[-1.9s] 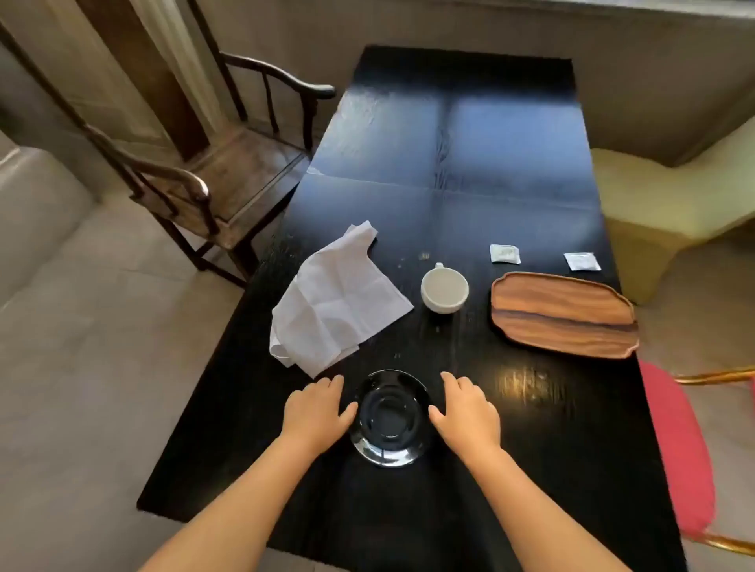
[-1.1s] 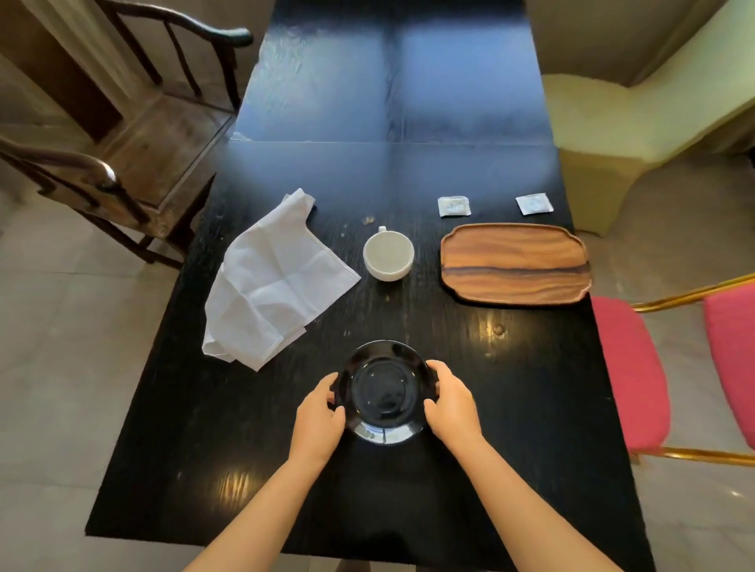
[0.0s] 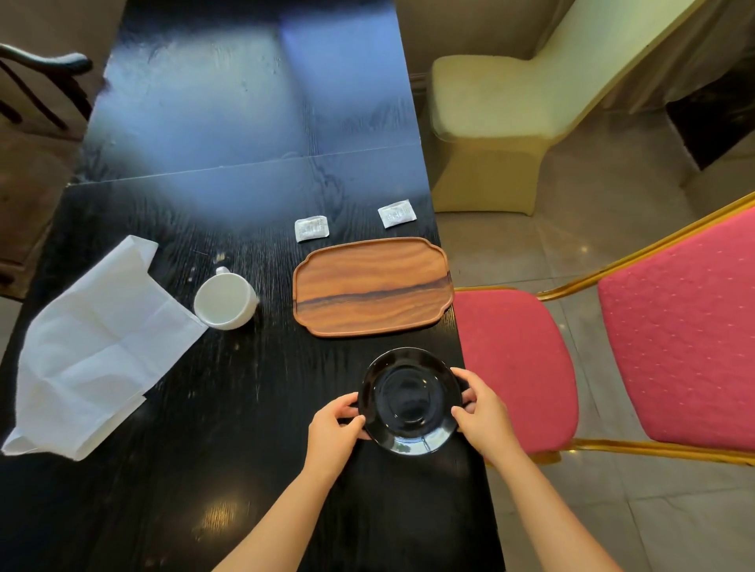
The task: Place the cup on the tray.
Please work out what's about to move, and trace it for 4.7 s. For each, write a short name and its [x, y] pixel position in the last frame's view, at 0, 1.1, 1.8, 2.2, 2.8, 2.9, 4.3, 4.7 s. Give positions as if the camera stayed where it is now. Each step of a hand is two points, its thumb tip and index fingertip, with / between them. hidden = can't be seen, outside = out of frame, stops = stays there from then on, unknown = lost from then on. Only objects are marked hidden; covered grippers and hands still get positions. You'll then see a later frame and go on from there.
white cup: [225, 300] [225, 300] [224, 302] [224, 310] [304, 346] [331, 360] [413, 402] [412, 402]
left hand: [362, 418]/[367, 394] [227, 379]/[209, 339] [209, 335]/[212, 309] [194, 329]/[193, 317] [280, 363]/[284, 343] [304, 374]/[306, 353] [389, 417]/[382, 380] [388, 417]/[381, 381]
right hand: [458, 411]/[448, 371] [309, 358]/[310, 323] [265, 340]/[258, 325] [246, 326]/[256, 322] [331, 351]/[333, 326] [353, 365]/[353, 342] [442, 407]/[438, 385] [442, 406]/[437, 386]

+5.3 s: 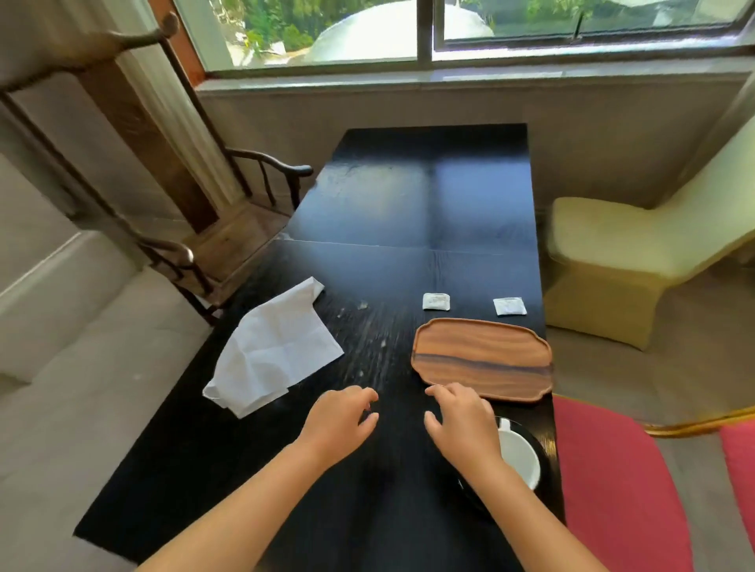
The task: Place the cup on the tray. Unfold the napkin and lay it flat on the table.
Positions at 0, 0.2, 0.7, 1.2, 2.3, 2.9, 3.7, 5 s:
white cloth napkin: [274, 348] [274, 348] [274, 348] [272, 345] [171, 341] [237, 297] [267, 379] [265, 458]
left hand: [378, 407]/[379, 391] [303, 395]/[305, 375] [201, 416]/[207, 387] [248, 419]/[250, 380] [117, 293]/[121, 294] [116, 174]/[126, 180] [174, 438]/[169, 440] [234, 533]/[247, 494]
right hand: [427, 406]/[427, 383] [348, 400]/[347, 371] [252, 403]/[257, 368] [264, 406]/[255, 378] [248, 316]/[237, 321] [281, 188]/[281, 194] [308, 483]/[299, 478] [241, 534]/[262, 495]

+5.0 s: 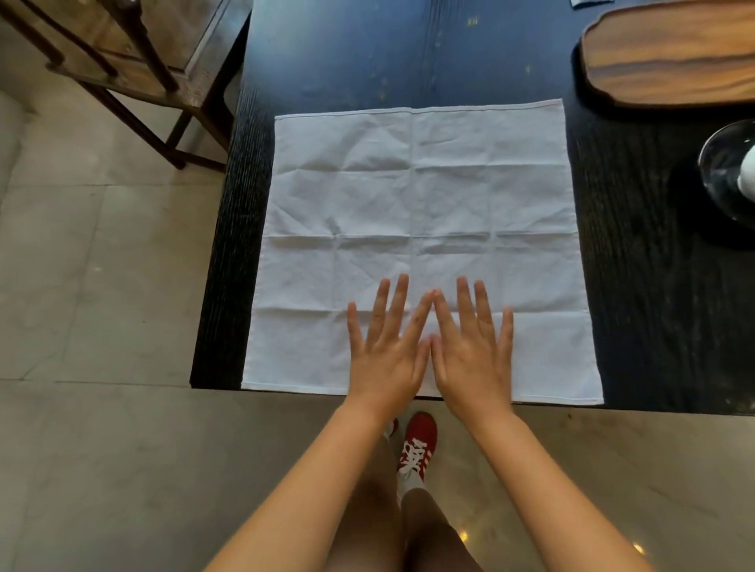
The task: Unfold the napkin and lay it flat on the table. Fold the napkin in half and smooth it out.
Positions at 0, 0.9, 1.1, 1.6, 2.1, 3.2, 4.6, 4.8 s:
white cloth napkin: [415, 248] [413, 242] [413, 238] [412, 241] [412, 243] [413, 241] [408, 221] [407, 219]
left hand: [426, 332]/[422, 288] [403, 260]/[401, 217] [363, 236]/[358, 192] [402, 190]/[406, 142] [343, 161]/[349, 120] [318, 396]/[338, 356] [305, 161]/[308, 161] [312, 153]/[314, 155]
right hand: [434, 332]/[444, 285] [434, 250]/[438, 214] [476, 220]/[486, 179] [412, 176]/[419, 134] [477, 143]/[482, 109] [515, 408]/[490, 367] [513, 161]/[510, 163] [496, 151]/[496, 155]

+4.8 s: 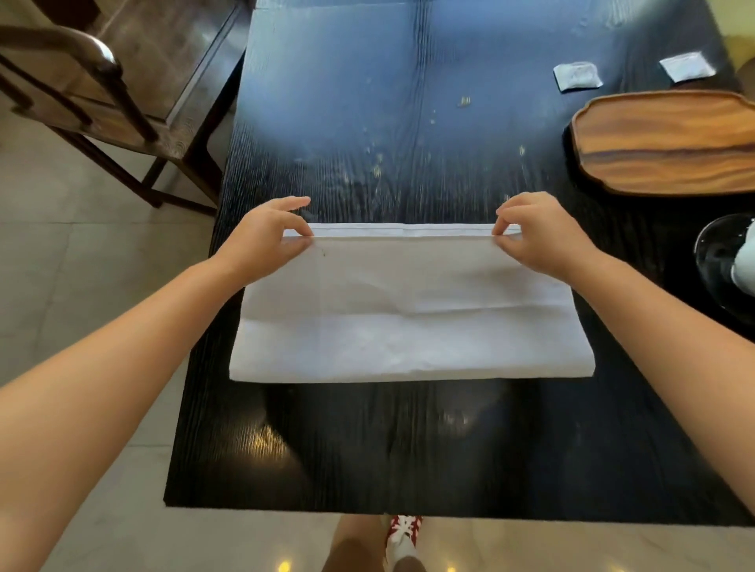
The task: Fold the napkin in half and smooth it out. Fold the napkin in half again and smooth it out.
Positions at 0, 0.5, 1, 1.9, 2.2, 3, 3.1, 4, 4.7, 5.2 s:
white cloth napkin: [408, 307] [410, 298] [419, 323] [430, 359] [431, 358] [439, 362] [440, 362] [438, 367] [440, 363] [427, 377]
left hand: [307, 238]/[309, 238] [316, 222]/[319, 221] [325, 243]/[330, 245] [353, 326]/[339, 280] [376, 325]/[340, 283] [352, 411]/[326, 345] [354, 411]/[328, 346] [422, 419]/[396, 353] [517, 443]/[503, 374] [574, 321]/[551, 326]
right hand: [498, 239]/[498, 242] [497, 220]/[492, 218] [514, 244]/[509, 250] [513, 322]/[529, 278] [515, 321]/[529, 277] [410, 373]/[427, 318] [377, 405]/[388, 349] [568, 410]/[601, 365] [619, 415]/[618, 404] [563, 393]/[561, 388]

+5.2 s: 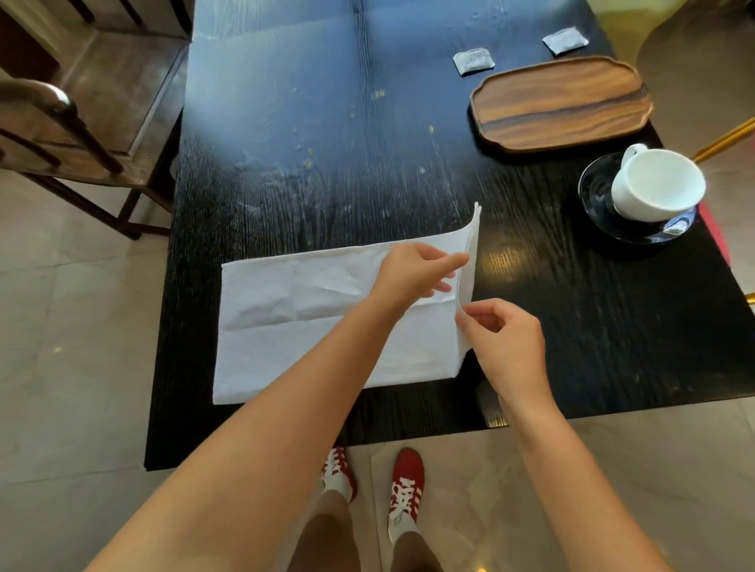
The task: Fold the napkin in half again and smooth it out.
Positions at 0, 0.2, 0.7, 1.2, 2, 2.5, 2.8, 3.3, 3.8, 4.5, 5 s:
white cloth napkin: [348, 316] [346, 316] [299, 308] [290, 321] [298, 327] [340, 356] [341, 354] [340, 355] [342, 356] [339, 356] [339, 374]
left hand: [464, 253]/[454, 264] [429, 252]/[426, 251] [273, 257]/[277, 257] [225, 288]/[226, 288] [222, 300]/[223, 295] [274, 333]/[277, 295] [289, 341]/[276, 296] [292, 342]/[275, 294] [289, 338]/[275, 295] [286, 452]/[291, 406] [259, 463]/[291, 429]
right hand: [459, 310]/[459, 308] [421, 304]/[422, 305] [261, 323]/[260, 321] [223, 363]/[215, 345] [231, 387]/[240, 342] [273, 418]/[284, 370] [363, 405]/[387, 356] [308, 322]/[315, 284] [384, 304]/[402, 263] [403, 434]/[395, 383] [428, 437]/[407, 414]

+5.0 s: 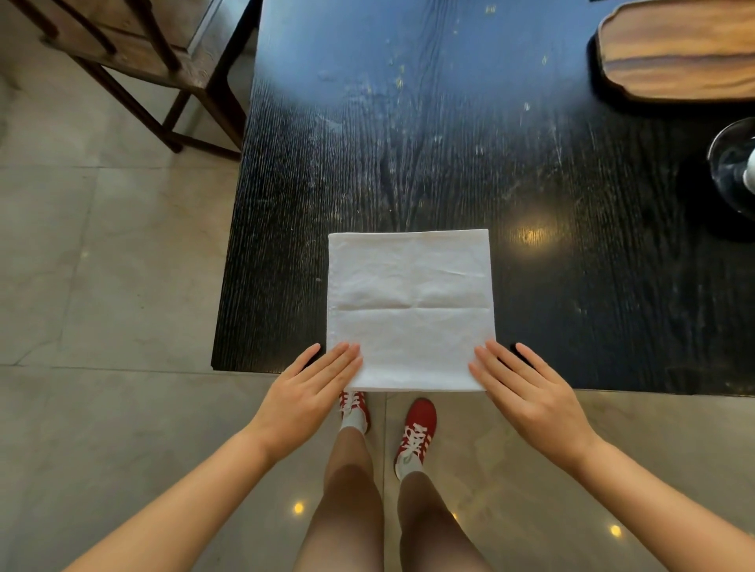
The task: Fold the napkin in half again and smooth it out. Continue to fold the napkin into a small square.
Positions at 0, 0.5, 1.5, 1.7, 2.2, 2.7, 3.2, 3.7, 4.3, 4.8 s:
white cloth napkin: [410, 309] [409, 333] [411, 300] [412, 299] [409, 301] [410, 301] [398, 311] [417, 305] [414, 304] [411, 269]
left hand: [323, 380]/[356, 353] [332, 379]/[338, 372] [335, 266]/[342, 264] [334, 258]/[332, 243] [406, 304]/[398, 264] [373, 309]/[355, 259] [429, 288]/[419, 232] [470, 283]/[469, 225] [360, 333]/[386, 303] [374, 293]/[376, 295]
right hand: [493, 383]/[476, 358] [504, 378]/[491, 375] [486, 258]/[481, 263] [488, 256]/[488, 247] [418, 304]/[419, 262] [452, 308]/[462, 260] [438, 392]/[434, 343] [455, 369]/[435, 349] [439, 357]/[436, 345] [433, 319]/[438, 257]

